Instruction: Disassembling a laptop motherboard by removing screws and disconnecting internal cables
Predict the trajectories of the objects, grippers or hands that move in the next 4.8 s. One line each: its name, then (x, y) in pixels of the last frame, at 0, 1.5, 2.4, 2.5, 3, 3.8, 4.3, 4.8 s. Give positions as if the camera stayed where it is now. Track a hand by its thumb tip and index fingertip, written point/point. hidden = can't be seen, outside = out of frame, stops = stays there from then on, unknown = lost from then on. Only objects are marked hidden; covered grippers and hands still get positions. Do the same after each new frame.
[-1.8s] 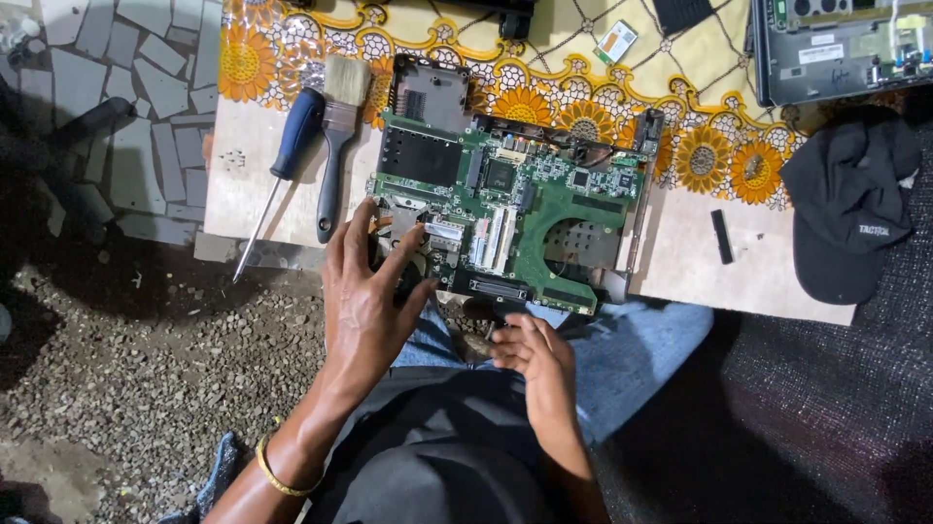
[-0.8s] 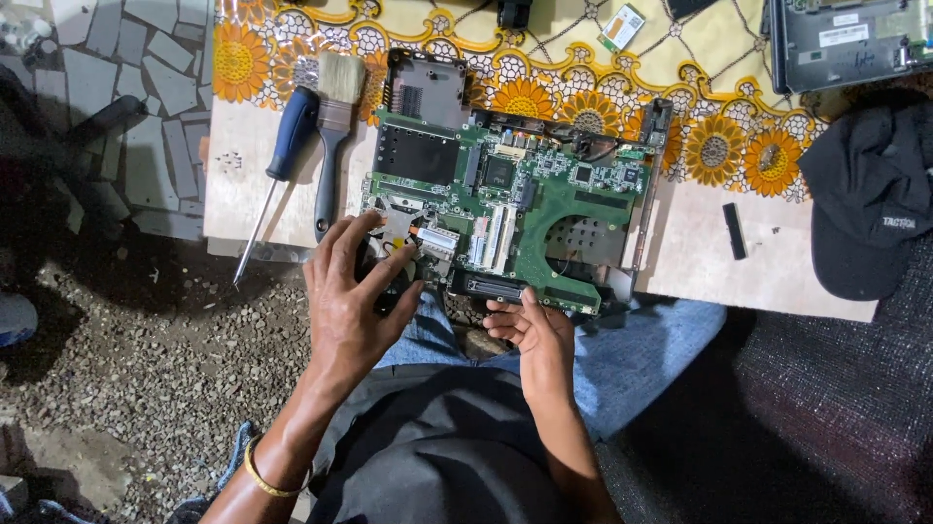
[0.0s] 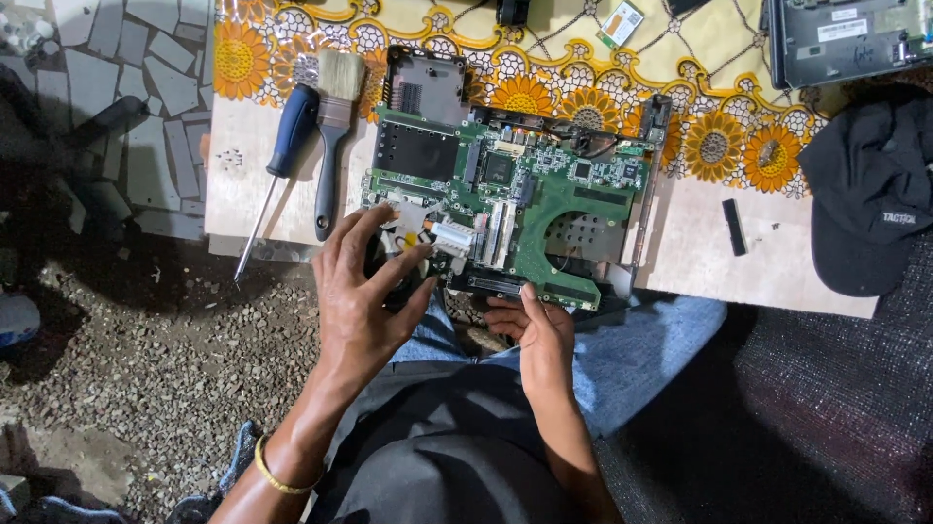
cooling fan and heatsink assembly: (410, 240) (402, 235) (403, 237) (402, 238) (404, 238) (405, 238) (372, 221) (392, 230)
left hand: (433, 275)/(432, 247) (431, 267)/(422, 242) (430, 272)/(421, 247) (430, 272)/(421, 247) (432, 274)/(425, 246) (436, 270)/(430, 244) (417, 254)/(393, 228) (428, 256)/(410, 237)

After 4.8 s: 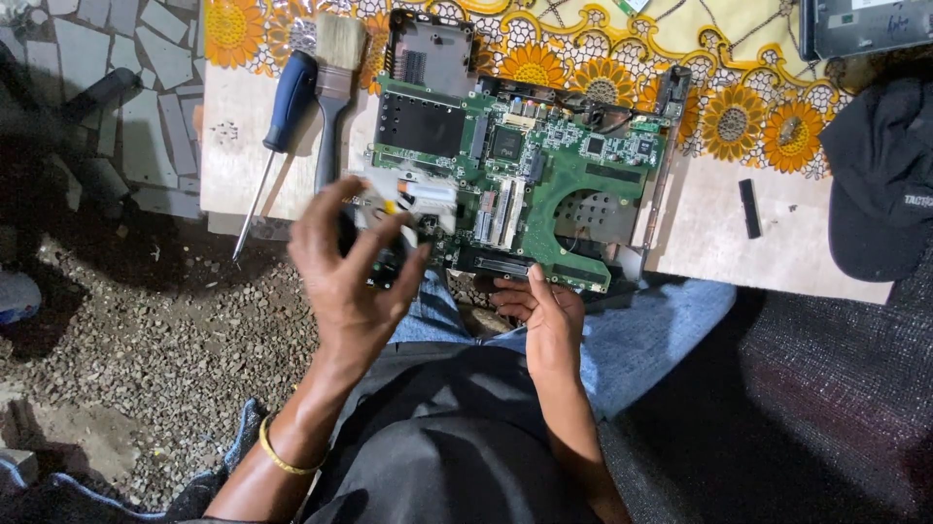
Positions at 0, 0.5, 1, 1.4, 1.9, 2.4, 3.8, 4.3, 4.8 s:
cooling fan and heatsink assembly: (391, 211) (407, 216) stops
left hand: (429, 238)/(410, 219) (438, 246)/(428, 224) (438, 247)/(430, 223) (436, 247)/(433, 222) (435, 252)/(435, 222) (435, 250)/(433, 221) (428, 262)/(399, 211) (434, 260)/(410, 214) (435, 258)/(409, 214)

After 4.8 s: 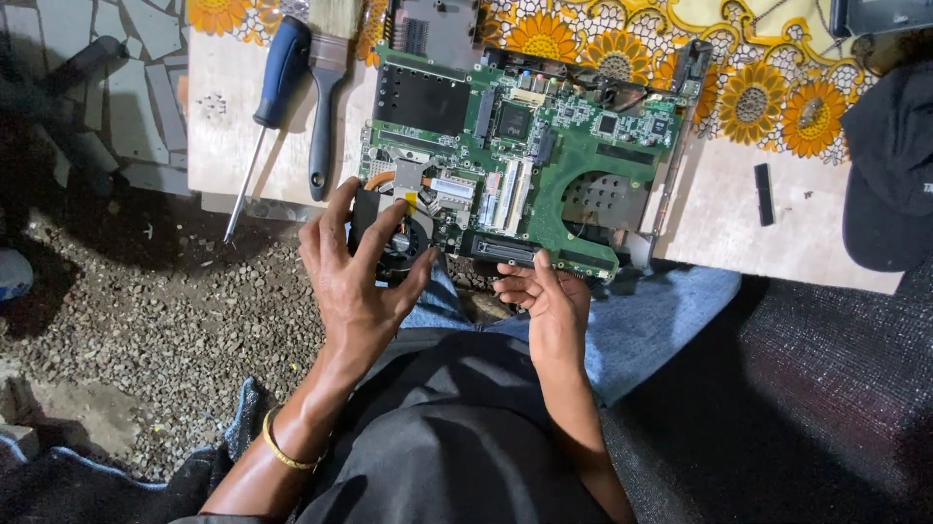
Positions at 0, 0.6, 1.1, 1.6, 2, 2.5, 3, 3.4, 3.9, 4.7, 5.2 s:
cooling fan and heatsink assembly: (410, 201) (405, 199) (406, 199) (406, 197) (407, 199) (411, 200) (401, 202) (386, 195) (391, 213) (388, 177) (394, 155)
left hand: (434, 245)/(407, 200) (429, 241)/(405, 201) (426, 244)/(406, 206) (427, 246)/(407, 204) (439, 242)/(417, 199) (452, 237)/(445, 193) (431, 231)/(418, 198) (416, 233)/(402, 200) (427, 255)/(426, 224) (413, 211)/(425, 197) unknown
right hand: (544, 255)/(519, 272) (543, 256)/(518, 271) (544, 253)/(520, 273) (545, 253)/(521, 273) (543, 254)/(522, 277) (543, 255)/(523, 279) (543, 255)/(522, 277) (538, 256)/(515, 277) (518, 261)/(480, 208) (518, 219)/(496, 204) (549, 231)/(519, 238)

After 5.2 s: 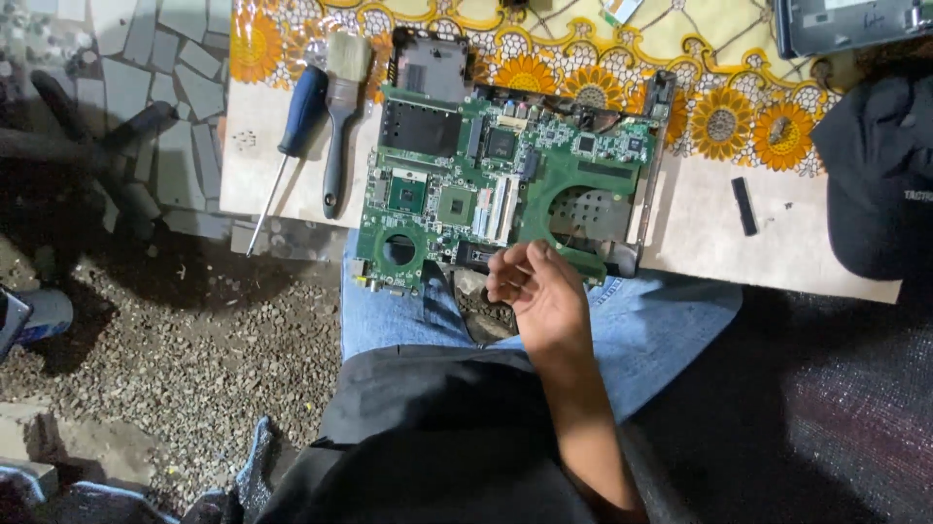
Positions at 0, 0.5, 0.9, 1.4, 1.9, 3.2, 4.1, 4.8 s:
cooling fan and heatsink assembly: (389, 182) (393, 163) (397, 146) (406, 214) (417, 218) (413, 230) (414, 216) (416, 220)
right hand: (537, 250)/(510, 257) (546, 252)/(521, 261) (538, 269)/(518, 273) (501, 246)/(492, 242) (452, 220)/(445, 190) (449, 229)/(451, 205) (446, 217)/(451, 192) (447, 205)/(454, 191)

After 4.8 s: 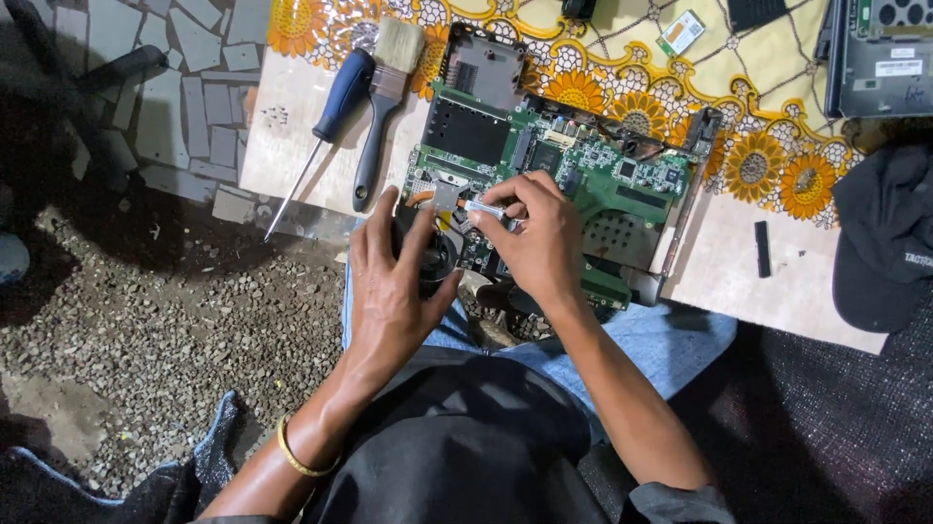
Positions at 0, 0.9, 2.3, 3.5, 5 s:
left hand: (456, 272)/(433, 205) (376, 256)/(382, 237) (382, 234)/(396, 211) (473, 235)/(474, 207) (450, 273)/(438, 214)
right hand: (477, 212)/(486, 199) (480, 204)/(493, 193) (492, 205)/(496, 181) (559, 256)/(566, 236) (543, 271)/(514, 282)

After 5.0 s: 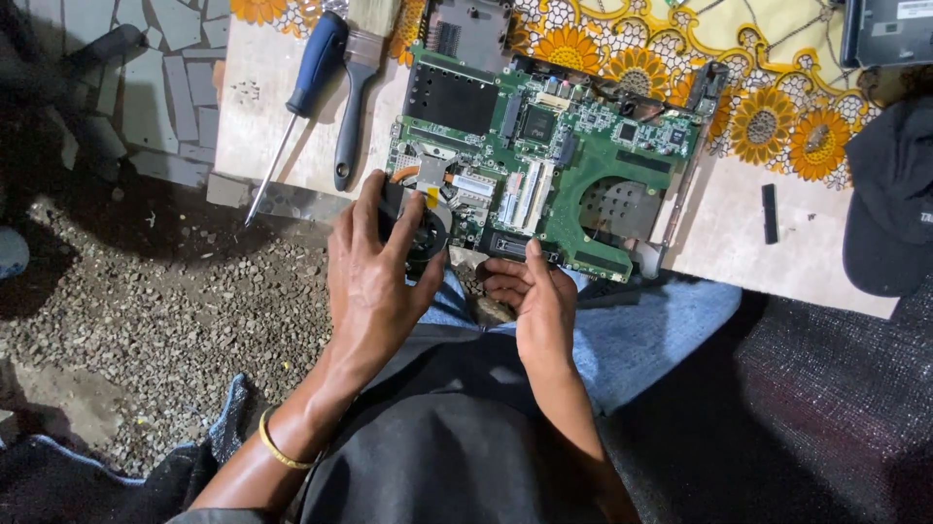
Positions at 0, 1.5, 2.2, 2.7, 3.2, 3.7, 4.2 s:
blue-handled screwdriver: (296, 111) (272, 28) (299, 118) (317, 124) (356, 165) (303, 155) (314, 135)
left hand: (438, 256)/(421, 194) (288, 98)/(212, 15) (377, 129)/(283, 42) (387, 140)/(304, 46) (426, 170)/(374, 110) (379, 154)/(325, 127) (390, 130)/(316, 90)
right hand: (536, 250)/(507, 263) (471, 309)/(463, 308) (425, 174)/(434, 159) (427, 175)/(437, 158) (437, 176)/(436, 157) (427, 176)/(436, 160) (427, 174)/(426, 152)

